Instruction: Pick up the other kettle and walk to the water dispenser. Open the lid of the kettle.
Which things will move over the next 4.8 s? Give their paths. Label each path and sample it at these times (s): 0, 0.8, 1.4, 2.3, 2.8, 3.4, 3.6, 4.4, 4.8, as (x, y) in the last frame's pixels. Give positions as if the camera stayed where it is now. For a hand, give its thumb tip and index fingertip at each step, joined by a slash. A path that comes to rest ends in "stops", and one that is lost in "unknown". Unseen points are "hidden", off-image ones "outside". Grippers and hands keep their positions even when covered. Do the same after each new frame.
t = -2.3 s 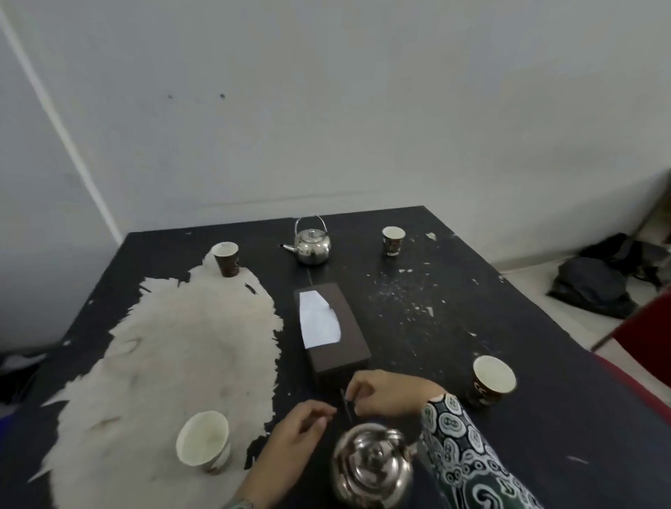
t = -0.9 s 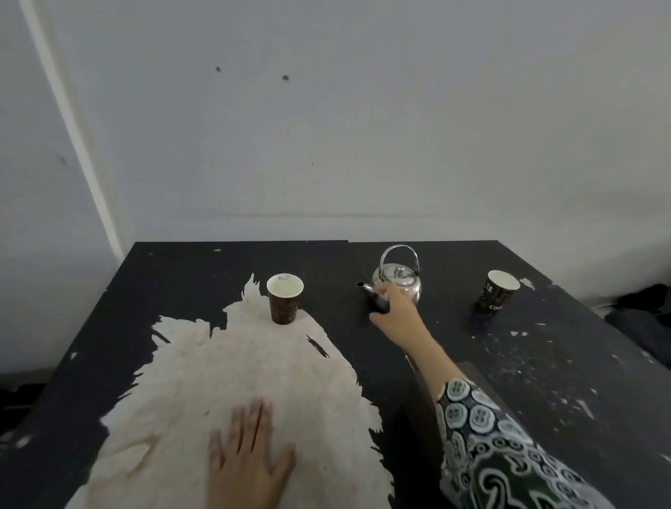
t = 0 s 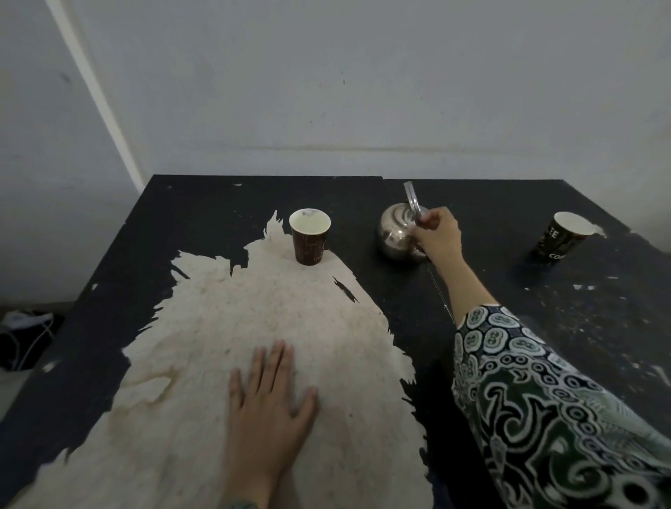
steel kettle: (403, 232) (317, 289) hidden hidden hidden hidden hidden hidden hidden
round steel kettle lid with knob: (407, 216) (328, 231) hidden hidden hidden hidden hidden hidden outside
left hand: (312, 388)/(284, 336) (288, 452)/(223, 263) unknown
right hand: (414, 231)/(421, 220) (382, 247)/(379, 241) unknown

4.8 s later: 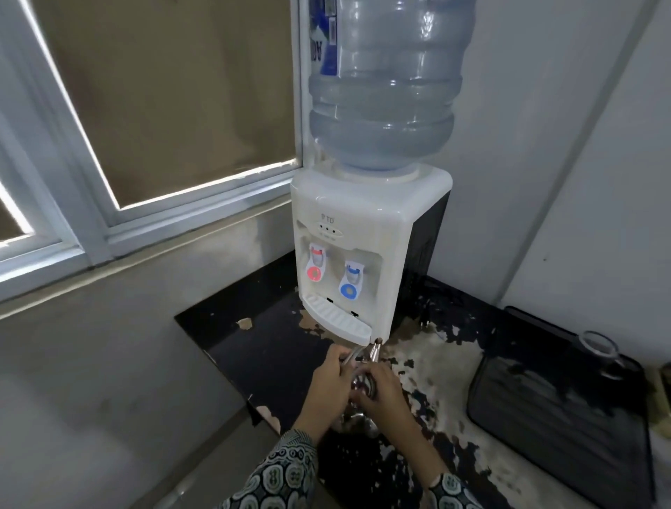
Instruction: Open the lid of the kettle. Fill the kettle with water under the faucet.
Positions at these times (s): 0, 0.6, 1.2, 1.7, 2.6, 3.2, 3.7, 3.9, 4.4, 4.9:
steel kettle: (359, 399) (363, 384) (355, 391) (354, 392) (365, 395) (359, 397) (343, 383) (342, 384) (335, 374) (333, 316)
round steel kettle lid with knob: (362, 386) (364, 381) (359, 385) (361, 386) (411, 399) (417, 425) stops
left hand: (353, 358)/(355, 361) (356, 351)/(357, 353) (341, 354)/(346, 363) (337, 355)/(344, 366) (336, 354)/(347, 364) (334, 360)/(345, 363) (326, 386)/(331, 386) (327, 401)/(325, 394) (321, 381)/(315, 372) (349, 347)/(316, 303)
right hand: (348, 393)/(354, 376) (356, 386)/(359, 374) (360, 386)/(361, 370) (359, 390)/(362, 369) (417, 396)/(414, 391) (373, 393)/(380, 376) (365, 387)/(371, 383) (360, 383)/(367, 377) (337, 370)/(356, 355) (349, 302)/(361, 311)

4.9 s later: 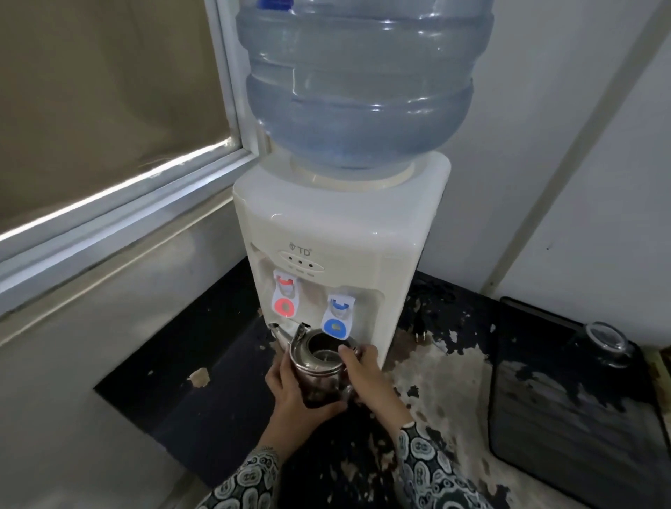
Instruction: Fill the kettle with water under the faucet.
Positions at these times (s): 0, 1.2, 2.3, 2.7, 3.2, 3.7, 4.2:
steel kettle: (320, 365) (323, 354) stops
left hand: (349, 410)/(294, 348) (349, 387)/(301, 329) (352, 385)/(302, 326) (352, 385)/(302, 325) (351, 386)/(302, 327) (352, 387)/(304, 328) (352, 392)/(306, 330)
right hand: (339, 345)/(352, 346) (338, 332)/(343, 351) (357, 361)/(354, 355) stops

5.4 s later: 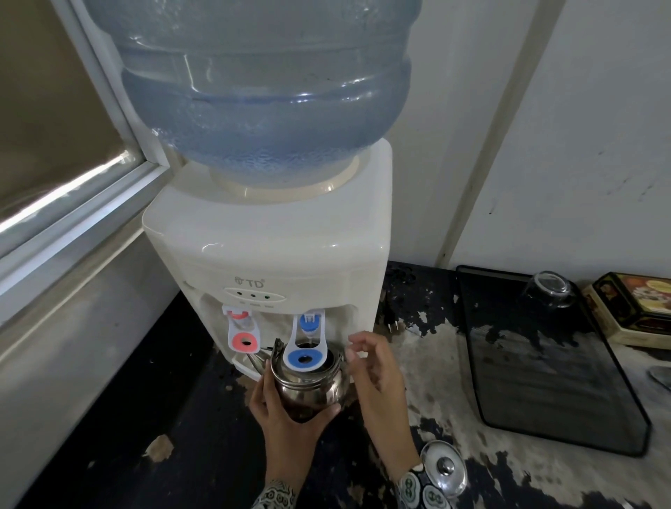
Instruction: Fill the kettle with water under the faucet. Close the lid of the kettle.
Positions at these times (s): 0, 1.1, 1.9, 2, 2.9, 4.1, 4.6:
steel kettle: (307, 382) (304, 386) (305, 382) (304, 382) (347, 483) (357, 507) (346, 504)
round steel kettle lid with knob: (443, 468) (443, 468) (443, 468) (443, 468) (443, 468) (351, 453) (342, 479)
left hand: (341, 415)/(275, 360) (342, 418)/(276, 366) (336, 420)/(269, 367) (335, 423)/(270, 369) outside/(309, 489) outside outside/(329, 503)
right hand: (345, 352)/(345, 338) (319, 363)/(334, 365) (319, 371)/(340, 369) (314, 376)/(337, 369) (368, 497)/(376, 452) (358, 464)/(357, 445) (347, 482)/(347, 462)

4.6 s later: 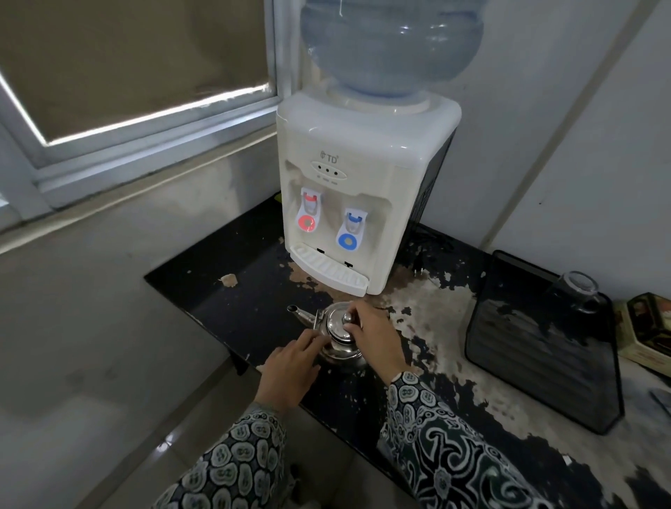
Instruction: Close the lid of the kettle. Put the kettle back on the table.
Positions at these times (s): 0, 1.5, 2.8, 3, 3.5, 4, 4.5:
steel kettle: (341, 335) (348, 337) outside hidden hidden hidden hidden
round steel kettle lid with knob: (343, 322) (350, 325) outside hidden hidden hidden hidden
left hand: (319, 361)/(330, 329) (346, 301)/(342, 306) outside unknown
right hand: (346, 324)/(350, 313) (357, 301)/(351, 304) outside unknown

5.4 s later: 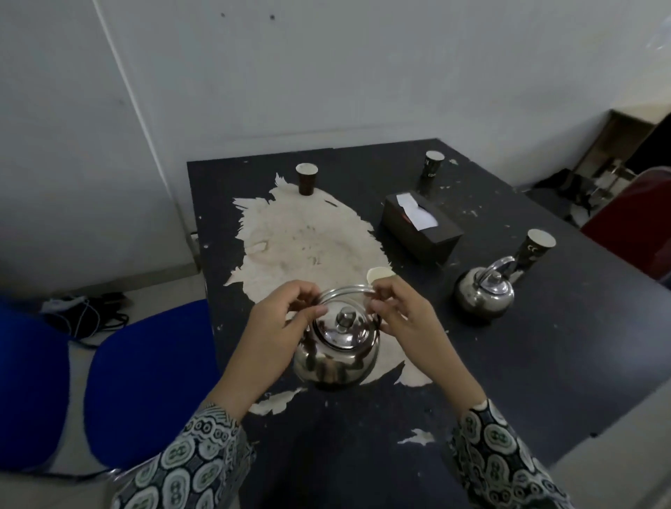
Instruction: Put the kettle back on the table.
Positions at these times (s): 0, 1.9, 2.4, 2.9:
steel kettle: (338, 345) hidden (363, 183) hidden
round steel kettle lid with knob: (345, 322) hidden (363, 172) hidden

